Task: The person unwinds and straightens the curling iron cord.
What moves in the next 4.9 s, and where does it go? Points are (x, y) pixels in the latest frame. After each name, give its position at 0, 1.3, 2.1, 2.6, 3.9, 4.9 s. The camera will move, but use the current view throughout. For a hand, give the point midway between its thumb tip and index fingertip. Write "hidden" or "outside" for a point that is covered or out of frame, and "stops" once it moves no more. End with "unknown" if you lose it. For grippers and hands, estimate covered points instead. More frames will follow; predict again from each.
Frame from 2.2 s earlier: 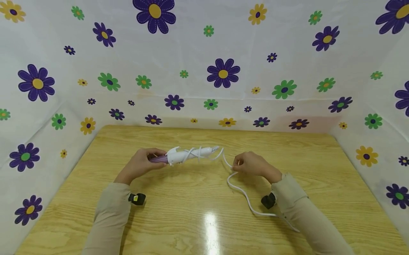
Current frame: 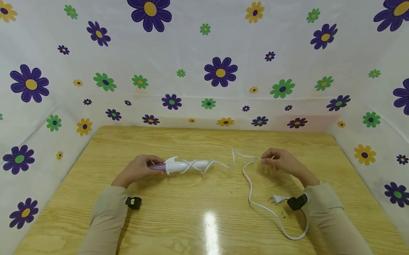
white and purple curling iron: (174, 166) (173, 166) (174, 167) (172, 166) (176, 167) (172, 156)
white curling iron cord: (251, 160) (240, 169) (244, 154) (244, 153) (242, 168) (240, 152)
right hand: (261, 159) (209, 155) (212, 160) (217, 163) (224, 155) (223, 171)

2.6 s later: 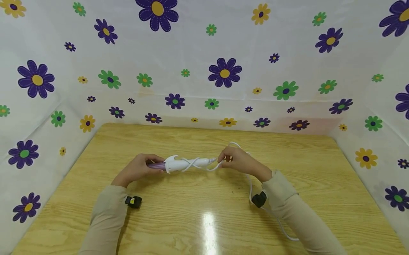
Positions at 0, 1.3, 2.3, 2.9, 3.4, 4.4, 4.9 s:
white and purple curling iron: (174, 164) (178, 166) (175, 155) (173, 159) (174, 161) stops
white curling iron cord: (247, 154) (244, 168) (242, 152) (245, 166) (247, 160) (243, 164) (243, 149)
right hand: (219, 163) (226, 155) (225, 171) (238, 160) (246, 151) (226, 154) (210, 156)

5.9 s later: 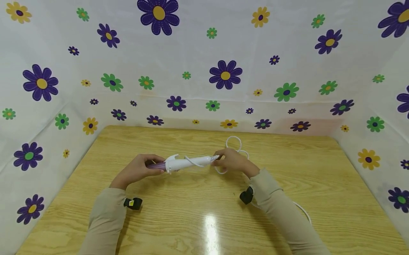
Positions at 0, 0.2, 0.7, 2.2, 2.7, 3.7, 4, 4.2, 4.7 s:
white and purple curling iron: (174, 164) (176, 166) (176, 169) (138, 166) stops
white curling iron cord: (242, 150) (243, 149) (243, 164) (254, 164) (242, 165) (238, 165) (239, 165) (238, 166) (236, 162)
left hand: (168, 166) (169, 167) (168, 169) (134, 166) (132, 165) (165, 158) (187, 158) (196, 160) (202, 166)
right hand: (212, 162) (217, 159) (221, 154) (249, 159) (256, 170) (266, 207) (268, 207) (268, 206) (275, 187)

